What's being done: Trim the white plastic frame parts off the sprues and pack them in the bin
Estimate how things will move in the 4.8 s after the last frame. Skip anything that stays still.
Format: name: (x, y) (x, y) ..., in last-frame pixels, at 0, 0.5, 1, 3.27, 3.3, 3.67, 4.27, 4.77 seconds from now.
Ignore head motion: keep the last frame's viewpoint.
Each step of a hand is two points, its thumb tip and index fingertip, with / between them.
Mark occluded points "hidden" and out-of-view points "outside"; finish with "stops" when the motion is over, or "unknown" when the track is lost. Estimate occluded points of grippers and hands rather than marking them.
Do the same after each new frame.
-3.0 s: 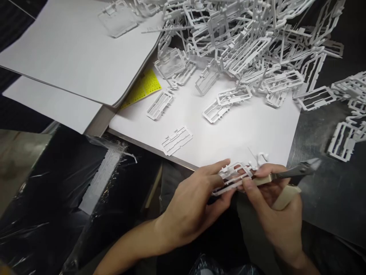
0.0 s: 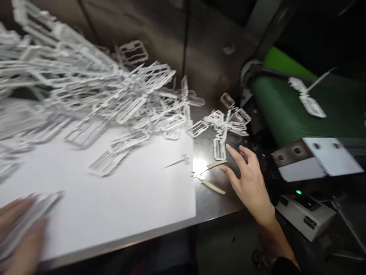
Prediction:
cream-handled cutting pliers: (208, 176) (208, 176) (208, 176) (208, 176) (208, 176) (208, 176) (208, 176) (187, 216)
white plastic frame: (297, 85) (303, 86) hidden (93, 235) (92, 236) (95, 253) (68, 252) (57, 257)
white plastic frame: (312, 106) (309, 105) hidden (182, 201) (180, 203) (181, 202) (159, 171) (150, 174)
right hand: (219, 172)/(223, 150) (309, 109)/(312, 103) unknown

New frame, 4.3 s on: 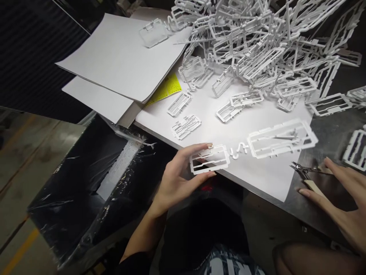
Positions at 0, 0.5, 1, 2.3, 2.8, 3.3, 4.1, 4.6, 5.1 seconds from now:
cream-handled cutting pliers: (312, 177) (271, 195) (251, 196) (231, 201) (254, 180) (273, 156) (251, 176) (238, 172) (238, 172)
white plastic frame: (209, 160) (207, 159) (205, 171) (193, 183) (186, 137) hidden hidden hidden hidden
white plastic frame: (282, 139) (279, 139) (285, 156) (260, 165) (249, 151) (226, 164) (201, 146) (206, 154) (206, 156)
left hand: (212, 177)/(205, 147) (211, 172)/(187, 137) (207, 183)/(183, 149) (193, 194)/(172, 166) (191, 148)/(176, 123) (204, 164)/(195, 136) (202, 158)/(193, 132) (202, 166)/(199, 140) (202, 167)/(200, 142)

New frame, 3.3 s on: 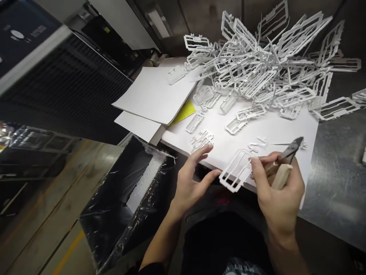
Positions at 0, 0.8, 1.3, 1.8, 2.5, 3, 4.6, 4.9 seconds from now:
cream-handled cutting pliers: (284, 162) (265, 184) (253, 180) (253, 179) (253, 180) (273, 171) outside outside
white plastic frame: (236, 170) (214, 155) (219, 161) (219, 163) (218, 164) (204, 147) hidden hidden
white plastic frame: hidden hidden hidden hidden hidden hidden (295, 117) (221, 160)
white plastic frame: hidden hidden hidden hidden hidden hidden (354, 176) (308, 196)
left hand: (217, 171)/(209, 147) (216, 165)/(207, 144) (216, 171)/(212, 149) (216, 173)/(212, 151) (216, 175)/(212, 152) (207, 155)/(199, 141) (238, 147)/(235, 125) (212, 153)/(220, 151)
right hand: (255, 159)/(263, 163) (256, 186)/(252, 177) (247, 180)/(238, 176) (247, 177)/(238, 179) (246, 177)/(236, 176) (258, 171)/(265, 167) outside (308, 199)/(341, 214)

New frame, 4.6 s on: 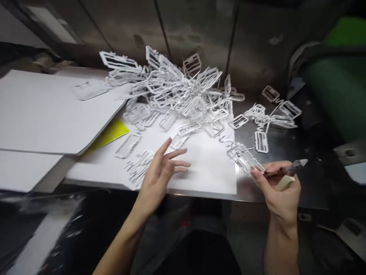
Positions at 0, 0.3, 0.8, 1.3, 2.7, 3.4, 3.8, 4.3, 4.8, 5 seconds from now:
cream-handled cutting pliers: (287, 173) (262, 184) (261, 176) (259, 168) (243, 165) (237, 167) (217, 183) (201, 189) stops
white plastic frame: (213, 128) (159, 177) (155, 192) (163, 190) (171, 187) (165, 193) (146, 185) (159, 195) (161, 195) (163, 195)
white plastic frame: (246, 159) (228, 181) (226, 185) (225, 181) (221, 175) (215, 177) (190, 143) (208, 154) (208, 155) (210, 157)
left hand: (174, 160)/(173, 140) (146, 173)/(160, 169) (138, 191)/(154, 182) (140, 186)/(149, 173) (161, 202)/(148, 173) (163, 204)/(174, 184) (149, 184)/(155, 179) (166, 192)/(170, 192) (169, 192)/(172, 191) (170, 192)/(175, 191)
right hand: (253, 168)/(268, 171) (231, 183)/(244, 184) unknown

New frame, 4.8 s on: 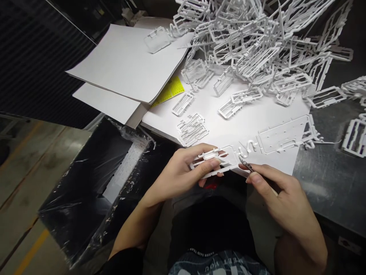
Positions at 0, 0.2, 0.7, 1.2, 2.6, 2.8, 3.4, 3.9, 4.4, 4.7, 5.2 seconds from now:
cream-handled cutting pliers: (253, 171) (254, 171) (257, 169) (258, 169) (313, 169) (302, 172) (265, 172) (263, 173) (263, 173) (262, 172) (270, 167)
white plastic frame: (214, 161) (215, 162) (221, 159) (222, 160) hidden hidden hidden hidden hidden hidden hidden
white plastic frame: (286, 135) (287, 138) (286, 137) (282, 139) (232, 162) (219, 149) (225, 154) (223, 154) (224, 156) (224, 155) (226, 150)
left hand: (224, 161)/(224, 161) (225, 163)/(225, 162) (225, 171)/(226, 143) (226, 170)/(229, 145) (238, 185)/(241, 144) (228, 165)/(224, 133) (225, 164)/(228, 138) (222, 164)/(225, 138) (223, 167)/(227, 140) (223, 167)/(227, 140) (227, 160)/(232, 134)
right hand: (248, 173)/(240, 168) (248, 173)/(241, 168) (249, 169)/(243, 166) (250, 168)/(243, 166) (270, 161)/(282, 171) (268, 170)/(276, 158) (251, 174)/(248, 164) (249, 175)/(247, 165) (248, 174)/(245, 165) (249, 174)/(245, 164) (258, 165)/(256, 158)

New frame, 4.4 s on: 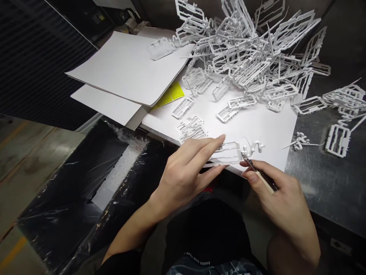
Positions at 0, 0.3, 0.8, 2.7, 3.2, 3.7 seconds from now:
cream-handled cutting pliers: (257, 172) (257, 170) (264, 166) (317, 183) (317, 183) hidden
stack of trimmed white frames: (191, 129) (191, 129) (191, 129) hidden (186, 126) (103, 144)
right hand: (244, 171)/(241, 163) (244, 170)/(241, 163) (252, 163)/(251, 157) unknown

